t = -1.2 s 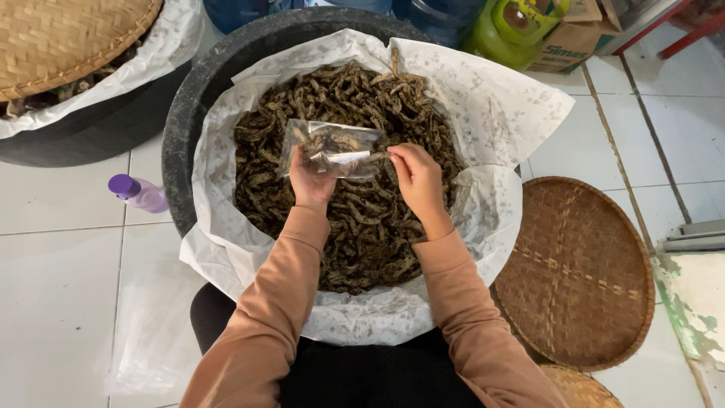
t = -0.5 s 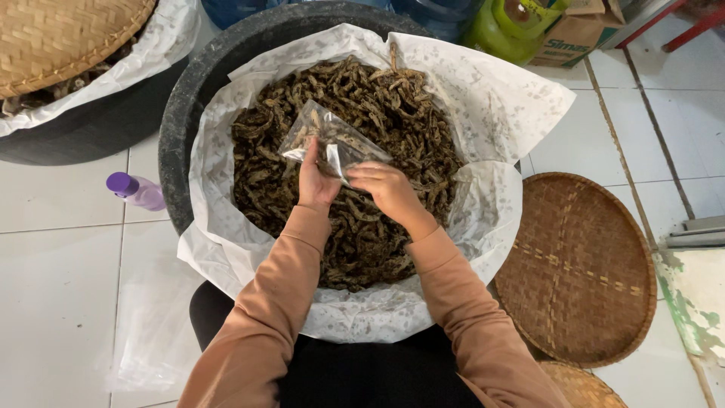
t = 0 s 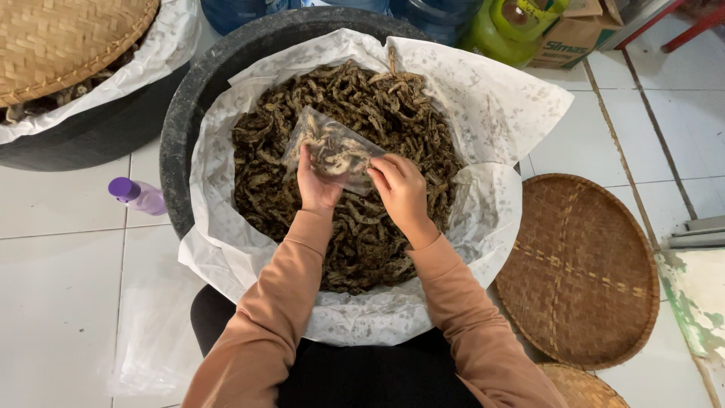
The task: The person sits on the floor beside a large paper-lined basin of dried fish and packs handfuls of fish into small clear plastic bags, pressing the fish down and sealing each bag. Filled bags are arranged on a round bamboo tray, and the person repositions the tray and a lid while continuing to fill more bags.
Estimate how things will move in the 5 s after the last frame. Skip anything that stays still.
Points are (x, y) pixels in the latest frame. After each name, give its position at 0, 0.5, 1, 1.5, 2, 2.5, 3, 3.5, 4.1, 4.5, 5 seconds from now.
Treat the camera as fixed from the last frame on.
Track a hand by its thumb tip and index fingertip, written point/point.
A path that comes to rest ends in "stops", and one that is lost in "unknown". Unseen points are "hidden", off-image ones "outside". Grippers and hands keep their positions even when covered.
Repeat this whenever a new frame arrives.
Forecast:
clear plastic bag of dried fish: (335, 151) (341, 153) (342, 151) (338, 144) (589, 243) (530, 325) (532, 342) stops
left hand: (302, 146)/(322, 135) (312, 147)/(334, 137) (315, 146)/(339, 137) (346, 151)/(356, 147) (235, 209)/(221, 196) (176, 271)/(117, 275) (175, 250)/(172, 249) (192, 292)/(175, 256) (221, 299)/(221, 271) (221, 278)/(209, 255) (205, 276)/(206, 271)
right hand: (368, 170)/(373, 160) (377, 169)/(377, 169) (381, 169)/(376, 152) (361, 176)/(360, 151) (537, 267)/(587, 265) (523, 320)/(537, 328) (549, 271)/(566, 265) (502, 204)/(517, 192) (496, 226)/(510, 214) (487, 224)/(500, 213) (493, 226)/(506, 215)

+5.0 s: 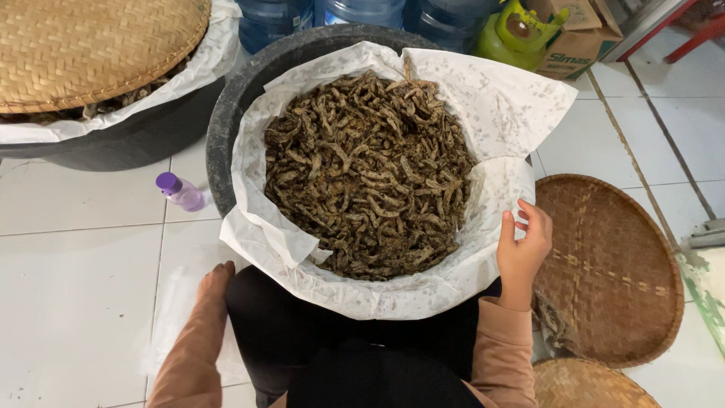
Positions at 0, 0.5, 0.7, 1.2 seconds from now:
empty clear plastic bag: hidden (134, 230) (207, 98) (361, 49)
left hand: (232, 272)/(233, 267) (116, 228)/(115, 248) (145, 107)/(167, 121) (334, 97)/(330, 98)
right hand: (508, 212)/(520, 201) (486, 174)/(494, 160) (424, 164)/(426, 147) (441, 116)/(445, 107)

